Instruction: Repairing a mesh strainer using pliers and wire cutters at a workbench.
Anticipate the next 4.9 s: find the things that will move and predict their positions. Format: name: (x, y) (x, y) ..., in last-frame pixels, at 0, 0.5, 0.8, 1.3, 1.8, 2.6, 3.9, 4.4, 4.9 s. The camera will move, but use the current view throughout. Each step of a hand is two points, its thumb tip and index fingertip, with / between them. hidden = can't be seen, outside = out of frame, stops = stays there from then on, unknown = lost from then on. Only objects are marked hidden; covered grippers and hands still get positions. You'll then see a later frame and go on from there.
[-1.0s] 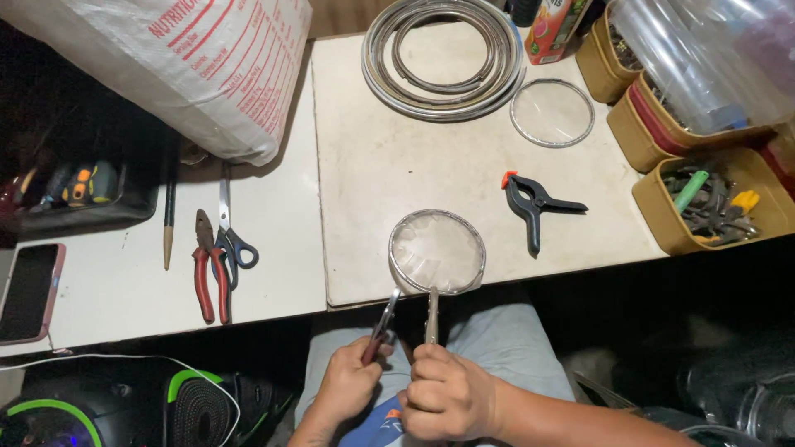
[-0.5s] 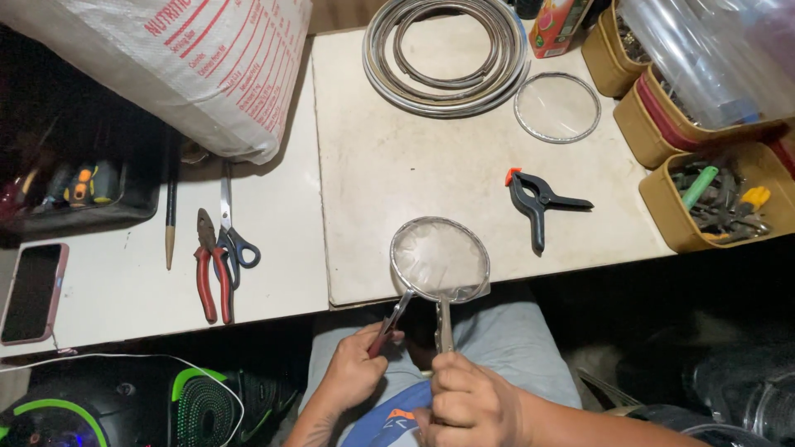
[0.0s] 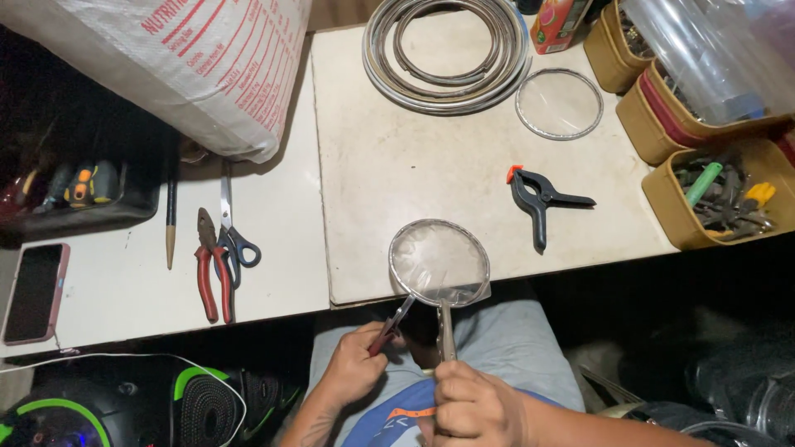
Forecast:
silver locking pliers: (447, 346) (446, 343) (443, 337) (440, 339) (436, 339) stops
left hand: (379, 361)/(400, 344) (377, 358)/(389, 359) (386, 354)/(379, 365) (384, 355)/(404, 342) (387, 351)/(380, 359) (390, 352)/(397, 355) (367, 360)/(378, 360) (374, 349)/(361, 358) (374, 362)/(390, 355)
right hand: (417, 419)/(450, 432) (416, 424)/(451, 435) (412, 417)/(450, 421) (408, 414)/(446, 423) (398, 409)/(437, 421) (396, 405)/(433, 419) (402, 425)/(427, 432) stops

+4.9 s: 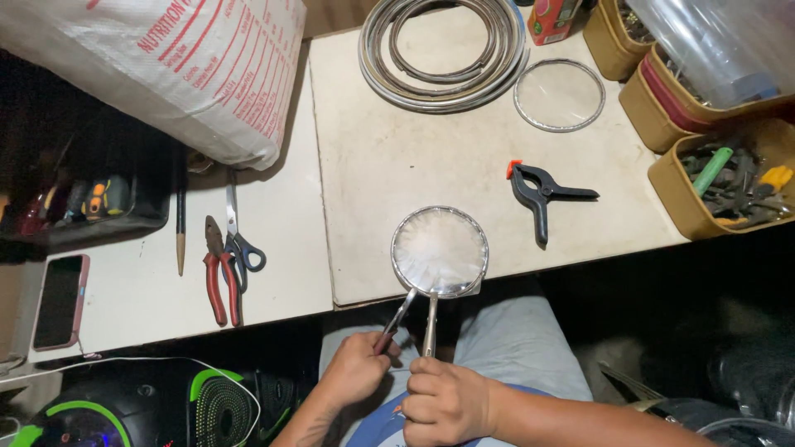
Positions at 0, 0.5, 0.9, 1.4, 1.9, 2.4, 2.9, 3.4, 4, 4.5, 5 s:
round metal-rimmed mesh strainer: (440, 252) (439, 252) (439, 250) (441, 251) (442, 252) (443, 254) (443, 255) (443, 246) (424, 242) (421, 227) (426, 197)
slip-joint pliers with maroon handles: (389, 332) (389, 331) (395, 329) (394, 331) (387, 330) (385, 322) (388, 325) (360, 302) (334, 250) stops
silver locking pliers: (430, 340) (429, 340) (429, 335) (426, 338) (430, 339) (431, 340) (431, 340) (429, 330) (411, 313) (401, 313) (395, 296)
left hand: (380, 362)/(396, 355) (387, 351)/(376, 358) (387, 360)/(401, 356) (391, 350)/(385, 359) (392, 347)/(378, 359) (381, 344)/(371, 345) (384, 345)/(375, 351) (353, 332)/(344, 335) (413, 287)/(415, 324) (408, 309)/(412, 319) (393, 328)/(403, 290)
right hand: (403, 423)/(424, 426) (404, 425)/(422, 425) (395, 412)/(423, 419) (396, 416)/(419, 417) (402, 422)/(424, 420) (407, 421)/(427, 421) (404, 422)/(426, 420) (402, 410)/(416, 400) (395, 396)/(361, 374) (445, 297)/(456, 263) (453, 218)/(457, 219)

